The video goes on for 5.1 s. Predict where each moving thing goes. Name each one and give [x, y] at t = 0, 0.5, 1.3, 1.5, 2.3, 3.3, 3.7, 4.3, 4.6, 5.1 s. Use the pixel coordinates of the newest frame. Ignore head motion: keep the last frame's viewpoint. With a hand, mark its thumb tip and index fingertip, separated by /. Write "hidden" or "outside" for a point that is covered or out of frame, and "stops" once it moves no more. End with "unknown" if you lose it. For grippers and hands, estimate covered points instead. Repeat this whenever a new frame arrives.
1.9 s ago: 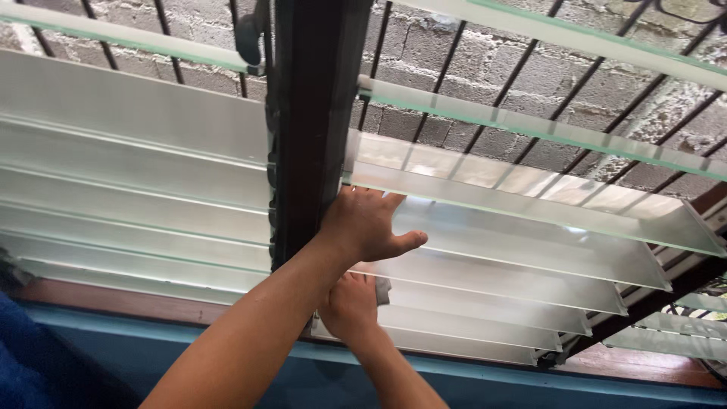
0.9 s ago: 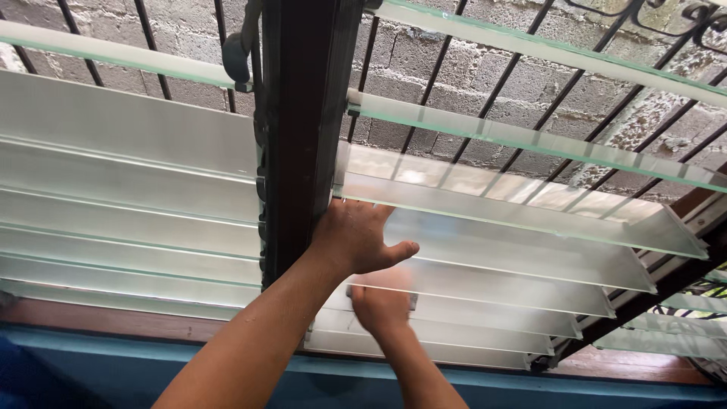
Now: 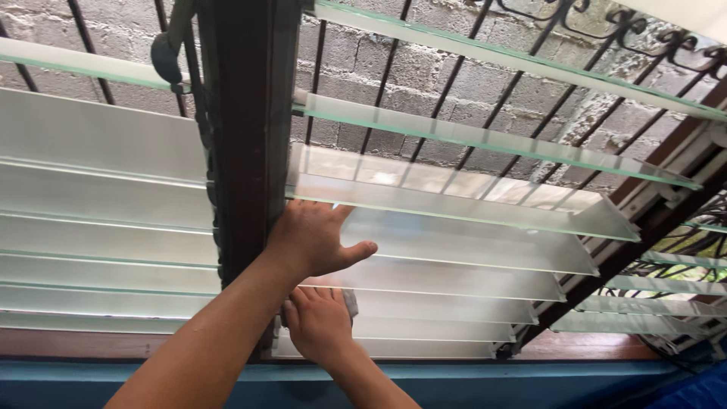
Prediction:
gray cleaning cloth: [344, 303] [519, 306] [526, 311] [518, 310] [527, 301] [472, 297] [524, 306] [462, 299] [375, 305] [421, 298]
left hand: [374, 250]/[348, 212] [377, 244]/[352, 202] [361, 249]/[334, 206] [362, 248]/[332, 208] [348, 252]/[321, 209] [376, 251]/[345, 210] [372, 251]/[346, 209] [385, 249]/[357, 207] [382, 249]/[355, 207] [379, 251]/[350, 209]
right hand: [290, 308]/[291, 290] [472, 291]/[485, 276] [486, 298]/[500, 283] [486, 301]/[494, 286] [501, 283]/[502, 276] [449, 284]/[458, 273] [499, 296]/[512, 280] [419, 283]/[434, 280] [369, 320]/[380, 289] [393, 287]/[402, 284]

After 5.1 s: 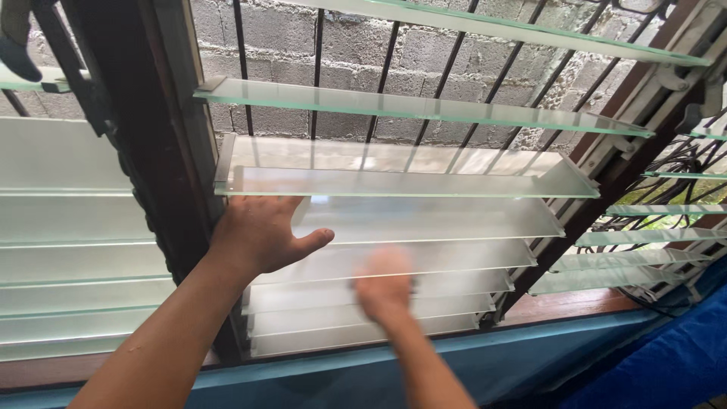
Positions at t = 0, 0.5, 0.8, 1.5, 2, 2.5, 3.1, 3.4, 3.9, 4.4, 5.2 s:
gray cleaning cloth: [389, 281] [436, 282] [413, 283] [485, 279] [326, 292] [434, 284] [396, 303] [380, 251] [513, 217] [515, 229] [519, 226]
left hand: [329, 237]/[299, 197] [333, 238]/[302, 198] [331, 237]/[297, 200] [331, 239]/[297, 202] [335, 239]/[304, 196] [333, 256]/[299, 202] [341, 255]/[343, 226] [364, 235]/[361, 202] [381, 248]/[360, 188] [387, 241]/[353, 190] [390, 230]/[350, 195]
right hand: [359, 272]/[369, 268] [408, 278]/[428, 257] [377, 270]/[387, 260] [445, 262]/[463, 246] [312, 304]/[322, 279] [404, 275]/[405, 260] [444, 289]/[404, 272] [438, 235]/[397, 218] [559, 220]/[535, 189] [559, 210]/[526, 185] [574, 211]/[551, 185]

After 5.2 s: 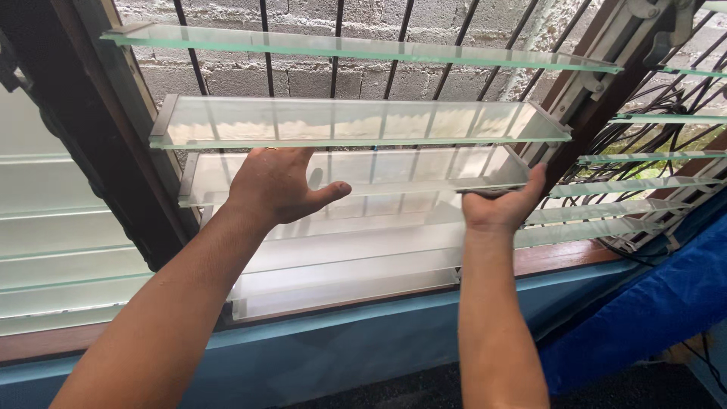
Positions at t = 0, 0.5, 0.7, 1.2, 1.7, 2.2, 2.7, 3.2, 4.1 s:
gray cleaning cloth: [491, 184] [381, 198] [474, 190] [368, 204] [436, 196] [489, 191] [468, 187] [312, 221] [249, 220]
frosted glass louver slat: [358, 173] [359, 173] [354, 177] [345, 175] [335, 176] [346, 173] [341, 173] [349, 179] [378, 178]
left hand: [348, 192]/[308, 158] [342, 183]/[306, 143] [338, 181]/[298, 152] [337, 174]/[304, 140] [334, 180]/[291, 166] [333, 181]/[294, 163] [324, 176]/[280, 166] [318, 172]/[281, 184] [229, 156]/[240, 158]
right hand: [545, 164]/[523, 140] [442, 161]/[401, 143] [532, 170]/[502, 143] [434, 170]/[398, 153] [482, 172]/[457, 156] [542, 182]/[517, 159] [515, 171]/[493, 151] [375, 180]/[325, 162] [317, 175]/[254, 162]

